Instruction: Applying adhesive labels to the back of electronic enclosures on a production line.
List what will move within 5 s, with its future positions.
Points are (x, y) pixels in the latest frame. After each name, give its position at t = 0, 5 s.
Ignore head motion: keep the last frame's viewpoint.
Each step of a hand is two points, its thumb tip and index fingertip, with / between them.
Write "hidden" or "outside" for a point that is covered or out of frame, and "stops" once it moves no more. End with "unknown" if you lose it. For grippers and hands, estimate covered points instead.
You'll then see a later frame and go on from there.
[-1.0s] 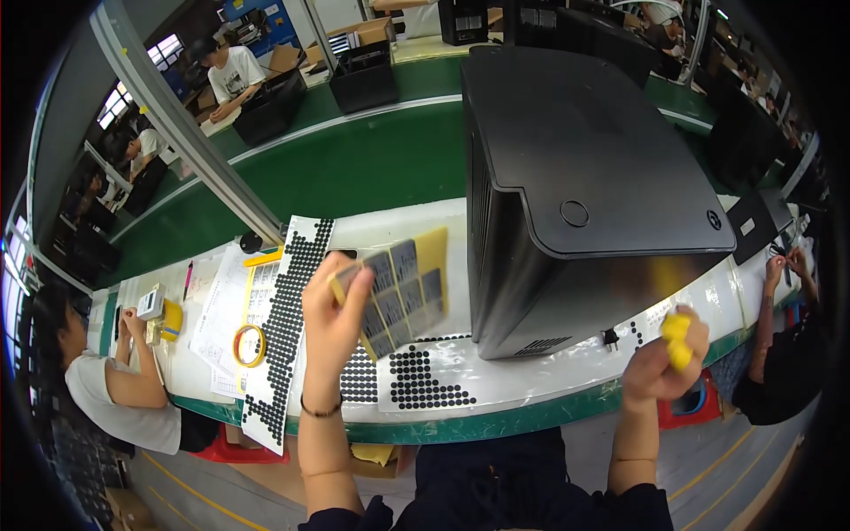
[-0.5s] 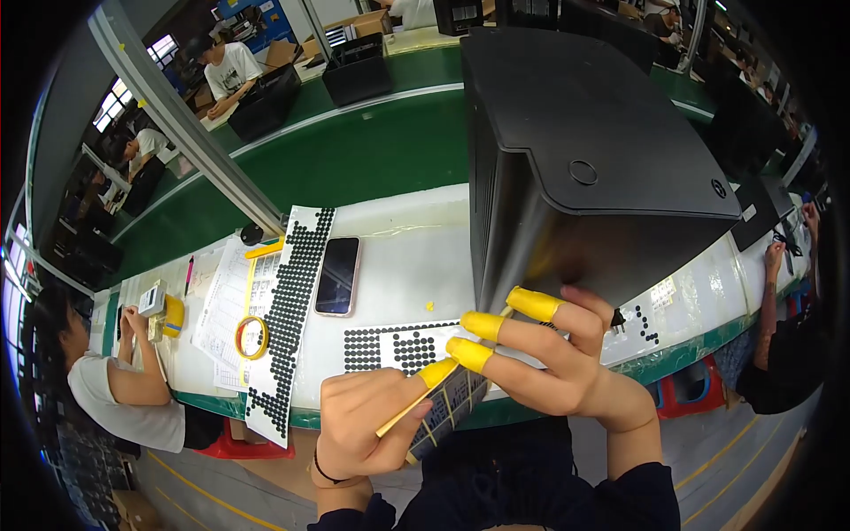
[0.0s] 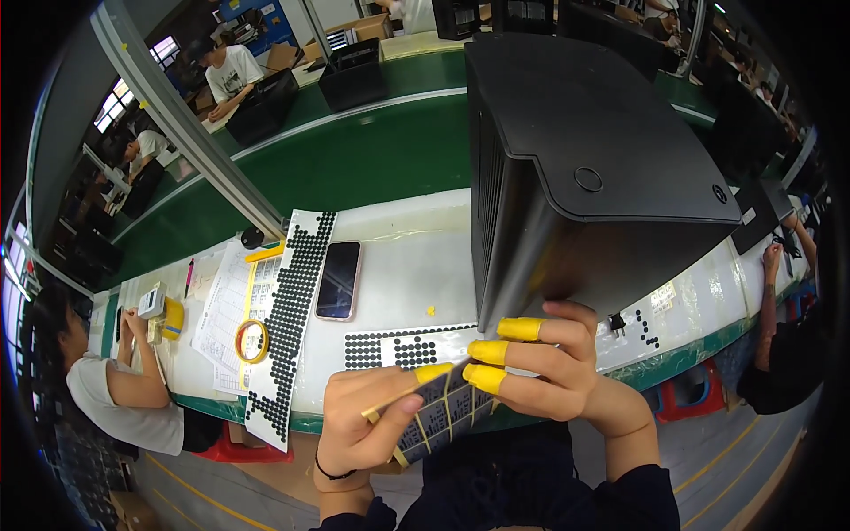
yellow sheet of silver labels: (438, 409) (403, 271)
left hand: (422, 403)/(428, 385) (595, 500)/(630, 477)

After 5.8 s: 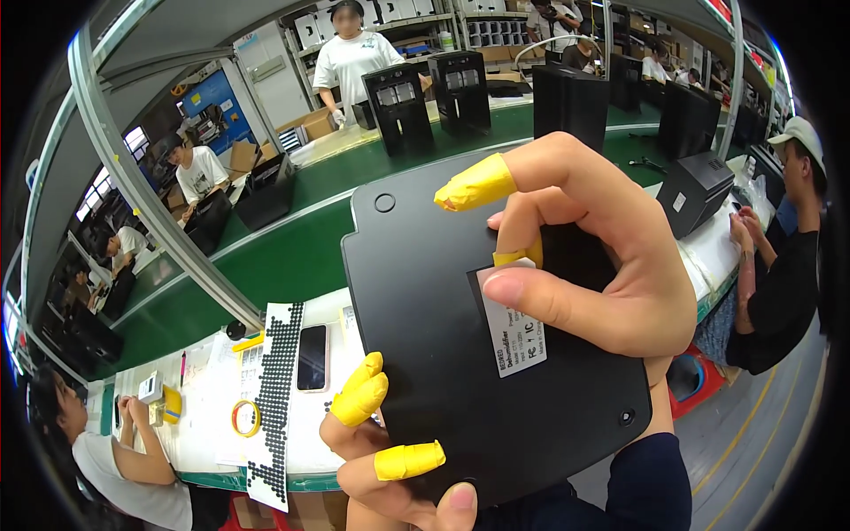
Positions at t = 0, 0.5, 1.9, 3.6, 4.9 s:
black electronic enclosure: (485, 332) (492, 331) (476, 254) stops
silver adhesive label: (513, 321) (520, 322) (450, 177) stops
left hand: (484, 497)/(389, 446) (480, 484)/(390, 426) (424, 302)/(375, 232) (448, 434)/(452, 417) (420, 376)/(415, 361)
right hand: (504, 293)/(476, 193) (509, 293)/(479, 204) (690, 183)/(692, 152) (480, 393)/(480, 388) unknown

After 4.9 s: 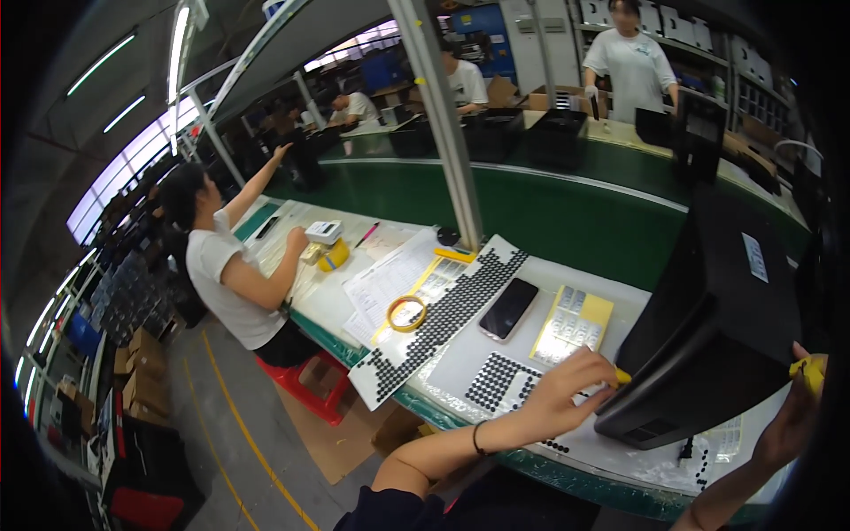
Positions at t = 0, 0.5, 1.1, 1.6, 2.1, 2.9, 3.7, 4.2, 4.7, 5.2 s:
round black rubber foot pad: hidden (777, 364) (776, 364) (793, 341) (784, 327) (773, 351) hidden hidden hidden (770, 343)
left hand: (605, 393)/(616, 379) (703, 298)/(716, 264) (710, 312)/(731, 297) (697, 355)/(722, 324) (694, 356)/(714, 334) (699, 357)/(715, 332) (703, 360)/(730, 336) (698, 295)/(723, 269) (685, 202)/(658, 120) (695, 182)/(680, 122)

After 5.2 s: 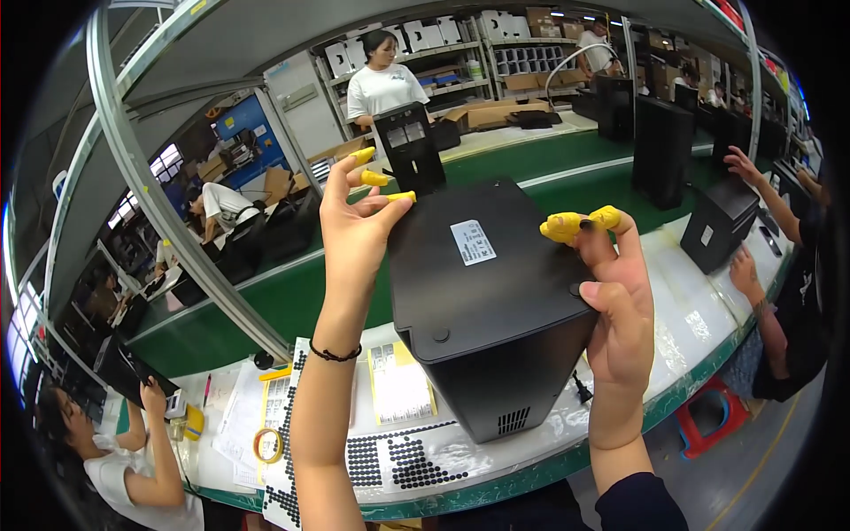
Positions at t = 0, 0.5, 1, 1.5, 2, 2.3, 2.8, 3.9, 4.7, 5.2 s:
black electronic enclosure: (489, 305) (489, 305) (489, 305) (489, 305) (495, 306) (487, 308) (485, 310) (407, 210) (435, 200) (435, 200)
silver adhesive label: (473, 242) (473, 242) (473, 242) (473, 242) (469, 244) (469, 244) (464, 248) (394, 188) (417, 143) (417, 143)
round black rubber foot pad: (441, 335) (441, 335) (441, 335) (441, 335) (447, 334) (440, 336) (440, 340) (369, 263) hidden hidden
round black rubber foot pad: (576, 288) (575, 290) (587, 295) (587, 295) (586, 289) (574, 291) (574, 297) (444, 239) hidden hidden
round black rubber foot pad: (586, 224) (587, 225) (534, 196) (501, 181) (498, 183) (496, 184) (492, 186) hidden hidden hidden
left hand: (410, 200)/(372, 154) (401, 209)/(376, 152) (417, 206)/(420, 180) (418, 204)/(423, 179) (414, 201)/(420, 180) (404, 205)/(410, 183) (552, 450)/(565, 443) (477, 315)/(492, 301) (509, 464)/(515, 430) (546, 497)/(569, 481)
right hand: (591, 293)/(589, 213) (587, 293)/(589, 213) (539, 177)/(539, 166) (502, 178)/(508, 182) (512, 184)/(501, 179) (493, 181)/(471, 160) (600, 293)/(575, 243) (436, 255)/(445, 203) (445, 197)/(476, 174) (454, 387)/(452, 375)

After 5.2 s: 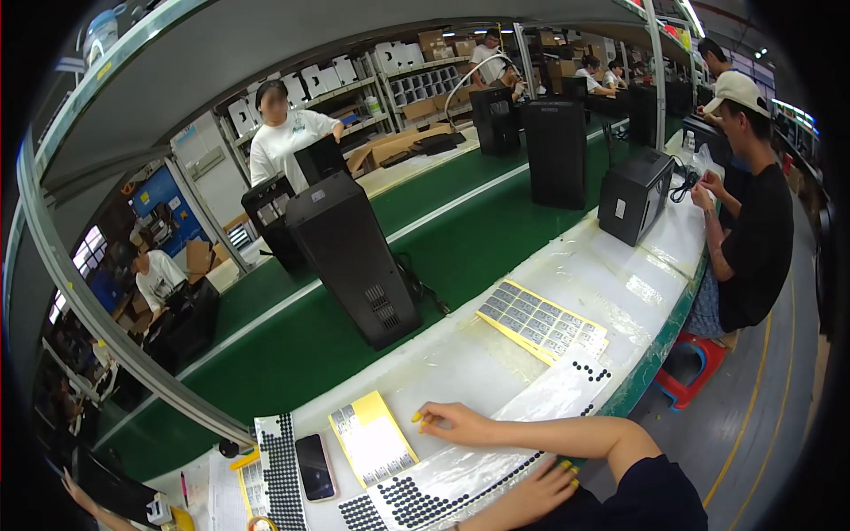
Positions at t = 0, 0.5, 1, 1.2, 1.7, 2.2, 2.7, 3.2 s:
left hand: (557, 501)/(573, 480) (573, 500)/(584, 485) (569, 500)/(581, 486) (569, 501)/(581, 487) (570, 501)/(581, 487) (573, 498)/(578, 487) (580, 486)/(583, 475) (579, 492)/(585, 481)
right hand: (423, 431)/(417, 420) (431, 439)/(425, 429) (434, 448)/(427, 440) (434, 449)/(427, 440) (435, 450)/(426, 442) (438, 452)/(430, 446) (443, 448)/(436, 442) (444, 446)/(437, 440)

